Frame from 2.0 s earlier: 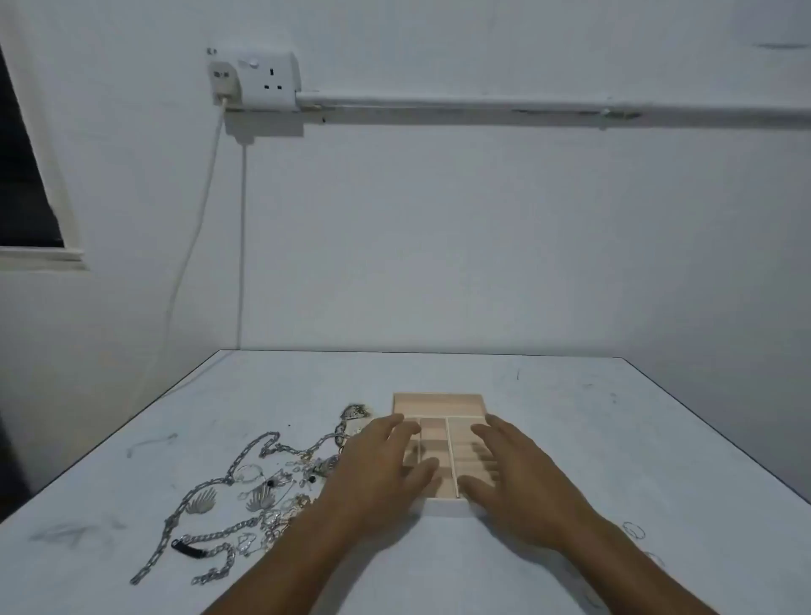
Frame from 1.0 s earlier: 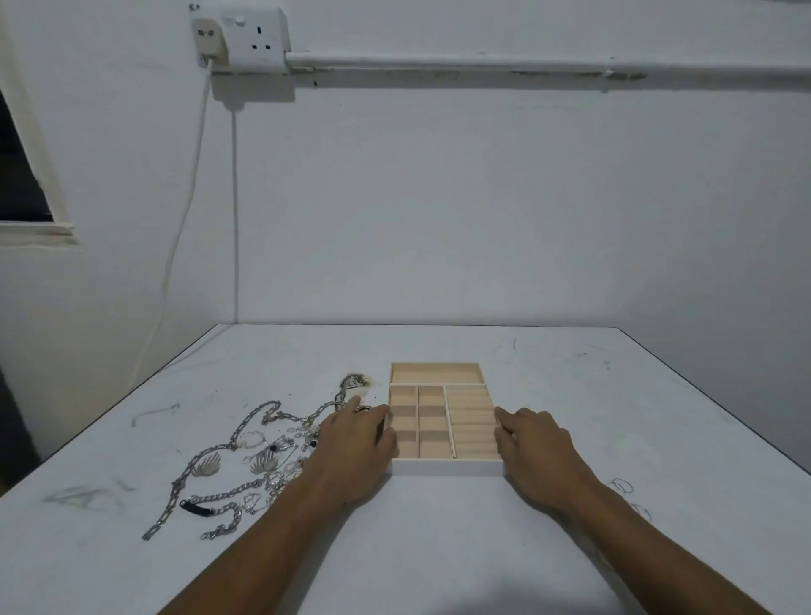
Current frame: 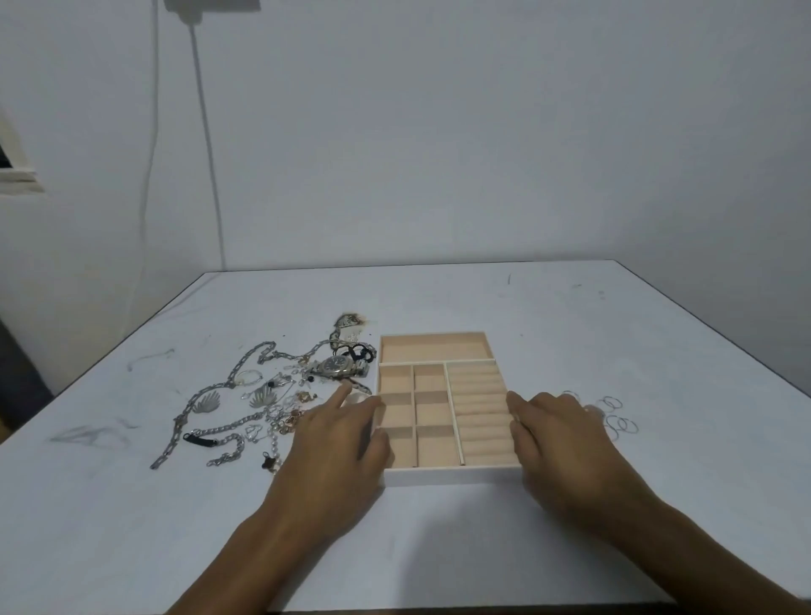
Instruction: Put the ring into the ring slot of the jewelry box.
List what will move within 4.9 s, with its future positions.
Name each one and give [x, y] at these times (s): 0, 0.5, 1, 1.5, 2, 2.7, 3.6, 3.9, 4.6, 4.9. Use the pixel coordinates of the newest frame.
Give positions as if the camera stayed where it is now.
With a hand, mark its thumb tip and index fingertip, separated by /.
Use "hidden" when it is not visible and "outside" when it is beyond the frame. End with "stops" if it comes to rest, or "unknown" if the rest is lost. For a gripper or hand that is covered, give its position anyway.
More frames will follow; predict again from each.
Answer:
beige jewelry box: [444, 403] [449, 435] [453, 453] stops
left hand: [378, 418]/[387, 402] [380, 457]/[392, 441] [380, 481]/[393, 449] [399, 466]/[396, 421] [556, 444]/[554, 416] [583, 450]/[584, 440] [575, 443]/[578, 448] [584, 450]/[573, 431] [583, 446]/[578, 433] [588, 451]/[575, 435]
right hand: [515, 407]/[500, 403] [524, 452]/[511, 450] [540, 476]/[522, 453] [549, 467]/[539, 439] [614, 454]/[607, 463] [605, 466]/[600, 471] [598, 462]/[593, 463] [599, 460]/[592, 458] [598, 461]/[602, 465] [597, 464]/[610, 471]

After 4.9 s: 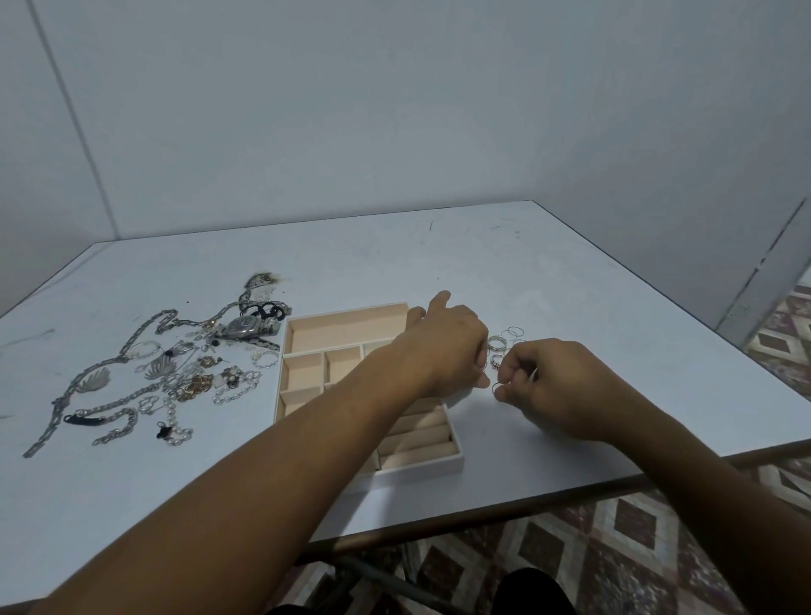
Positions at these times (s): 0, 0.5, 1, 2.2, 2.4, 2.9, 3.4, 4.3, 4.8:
thin silver ring: [483, 373] [483, 361] [451, 344] [373, 341] [368, 344] [369, 351] [374, 353] stops
thin silver ring: [499, 385] [513, 375] [497, 361] [402, 336] [397, 341] [398, 343] [398, 344] [396, 344] [386, 348]
left hand: [487, 376]/[477, 363] [493, 363]/[479, 352] [453, 336]/[450, 335] [367, 330]/[376, 332] [359, 331]/[370, 332] [368, 340]/[372, 342] [373, 347]/[377, 345] [355, 345]/[388, 337] [321, 331]/[347, 323]
right hand: [494, 386]/[505, 389] [527, 375]/[519, 385] [505, 361]/[490, 357] [420, 323]/[405, 328] [418, 326]/[399, 333] [415, 328]/[398, 335] [416, 330]/[401, 337] [414, 332]/[399, 338] [401, 333]/[386, 345]

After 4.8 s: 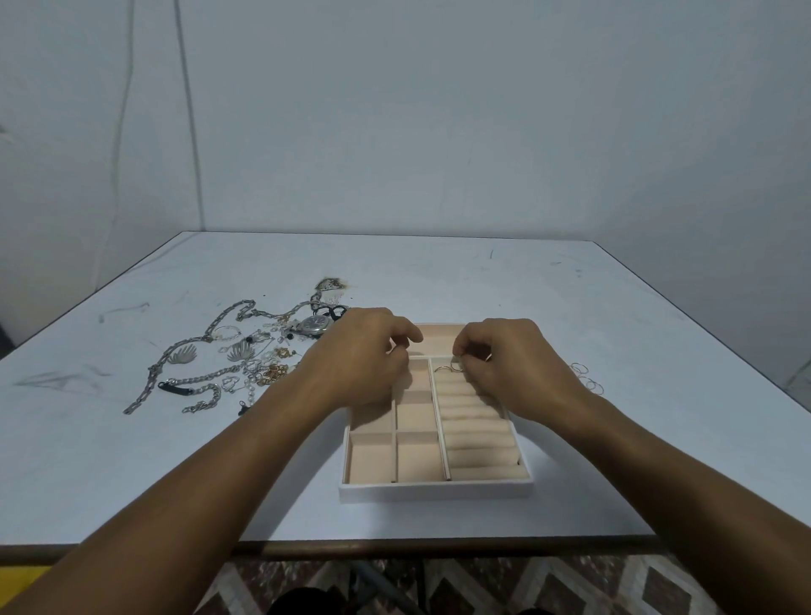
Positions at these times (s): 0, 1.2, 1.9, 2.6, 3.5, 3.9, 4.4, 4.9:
thin silver ring: hidden hidden hidden [525, 381] [535, 376] [530, 372] [516, 361] [453, 352]
thin silver ring: hidden hidden hidden [590, 383] [591, 385] [593, 384] [576, 372] [508, 359]
left hand: [399, 340]/[421, 335] [401, 344]/[423, 341] [513, 363]/[520, 360] [528, 386]/[530, 375] [539, 379]/[538, 372] [520, 356]/[535, 364] [509, 348]/[522, 351] [447, 341]/[458, 344]
right hand: [474, 352]/[459, 362] [468, 363]/[447, 363] [569, 346]/[559, 338] [593, 384]/[600, 386] [592, 384]/[598, 385] [594, 388]/[597, 387] [575, 370]/[585, 371] [512, 352]/[512, 355]

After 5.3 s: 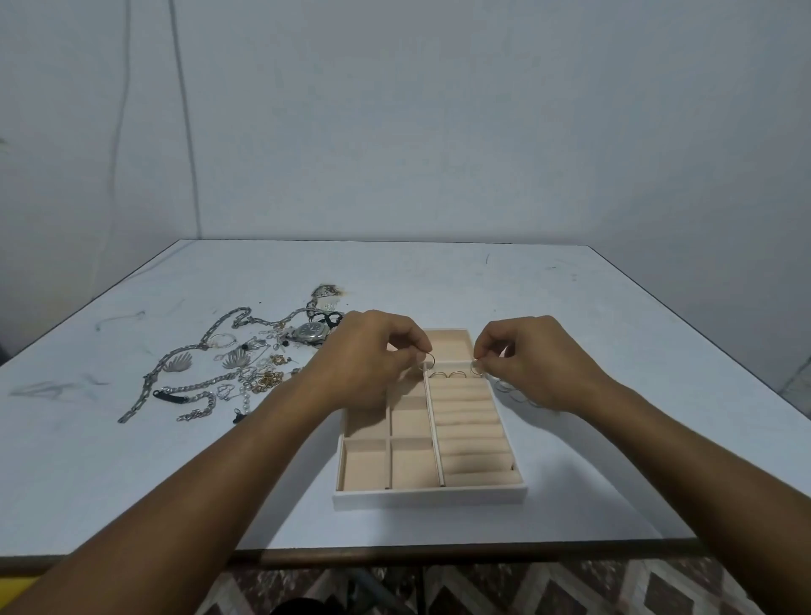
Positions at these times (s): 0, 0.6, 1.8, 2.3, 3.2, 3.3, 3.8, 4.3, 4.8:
thin silver ring: [427, 361] [431, 368] [438, 371] [436, 372] [439, 382] [439, 383] [443, 387] hidden hidden
left hand: [422, 350]/[430, 354] [429, 355]/[436, 357] [434, 359]/[442, 360] [435, 359]/[440, 361] [439, 375]/[447, 373] [440, 375]/[448, 373] [434, 380]/[457, 377] [503, 364]/[507, 357] [511, 375]/[502, 365]
right hand: [480, 361]/[481, 366] [475, 360]/[471, 367] [485, 370]/[472, 376] [497, 373]/[467, 373] [503, 370]/[478, 372] [504, 372]/[479, 371] [511, 368]/[492, 367] [582, 362]/[567, 356] [583, 378]/[575, 375]

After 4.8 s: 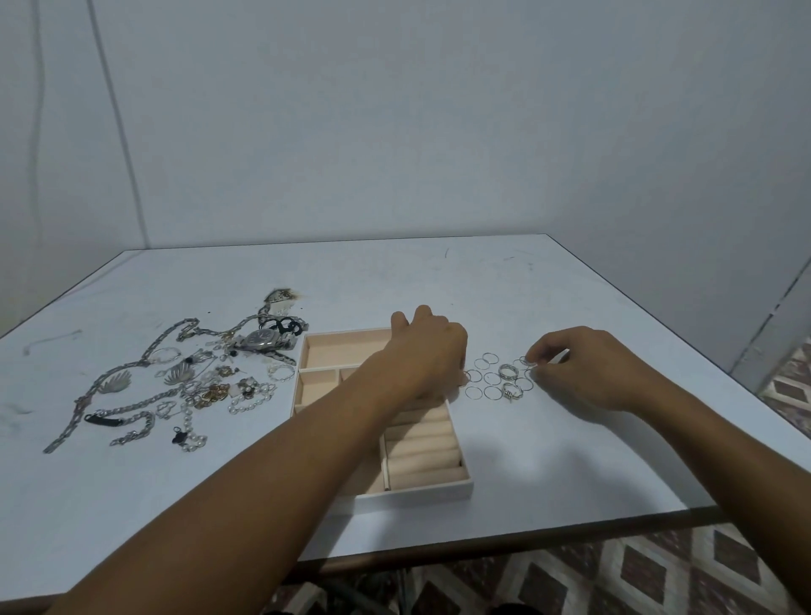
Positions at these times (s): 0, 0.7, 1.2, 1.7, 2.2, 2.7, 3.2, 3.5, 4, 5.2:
thin silver ring: hidden [468, 372] [473, 370] [465, 360] [413, 365] [385, 372] [406, 378] [407, 381] stops
thin silver ring: [527, 363] [526, 359] [529, 359] [526, 354] [484, 351] [436, 364] [437, 370] [434, 370] [434, 371] [422, 378]
left hand: [465, 369]/[457, 360] [460, 369]/[464, 362] [478, 363]/[473, 363] [462, 344]/[470, 351] [404, 352]/[417, 353] [389, 361]/[389, 360] [408, 369]/[409, 368] [407, 370]/[410, 370] [409, 368]/[417, 366] [363, 362]/[377, 366]
right hand: [534, 366]/[527, 364] [526, 360]/[527, 358] [527, 358]/[538, 357] [531, 355]/[534, 355] [500, 348]/[485, 349] [449, 359]/[432, 359] [449, 369]/[433, 367] [445, 369]/[430, 369] [445, 370]/[430, 369] [435, 370]/[419, 376]

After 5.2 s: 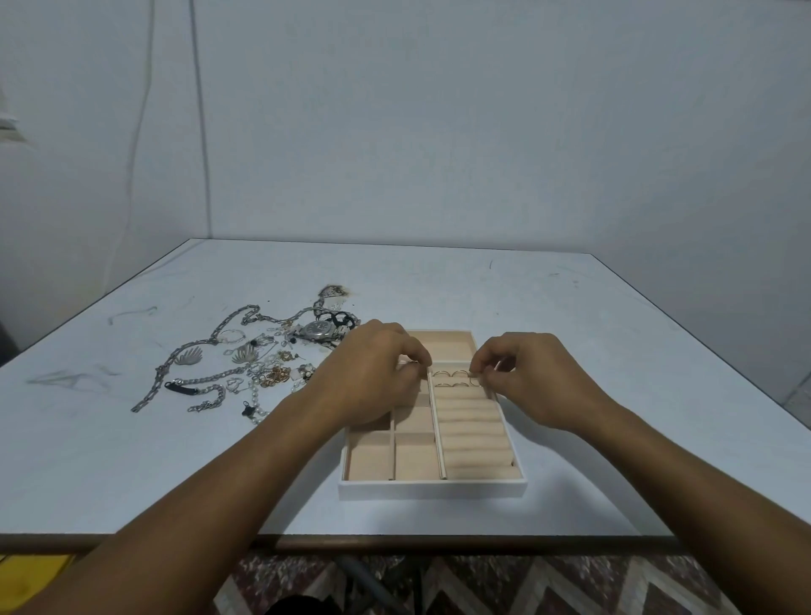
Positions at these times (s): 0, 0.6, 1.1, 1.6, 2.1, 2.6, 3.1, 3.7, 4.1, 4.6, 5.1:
thin silver ring: hidden hidden hidden hidden hidden [523, 398] [522, 398] [531, 389] [504, 365] [440, 375] [440, 385]
thin silver ring: hidden hidden hidden hidden [582, 387] [580, 388] [583, 390] [592, 383] [565, 370] [513, 376] [497, 379]
left hand: [421, 358]/[433, 364] [419, 360]/[435, 365] [422, 362]/[439, 367] [470, 366]/[484, 365] [529, 397]/[531, 384] [526, 398]/[526, 391] [527, 398]/[522, 390] [534, 387]/[529, 383] [505, 359]/[501, 357] [447, 368]/[446, 369] [438, 378]/[444, 379]
right hand: [488, 373]/[474, 377] [487, 379]/[467, 376] [489, 384]/[463, 379] [559, 362]/[539, 355] [596, 384]/[583, 381] [581, 386]/[579, 389] [581, 389]/[591, 391] [596, 382]/[603, 385] [580, 369]/[571, 369] [528, 372]/[516, 372] [515, 376]/[499, 375]

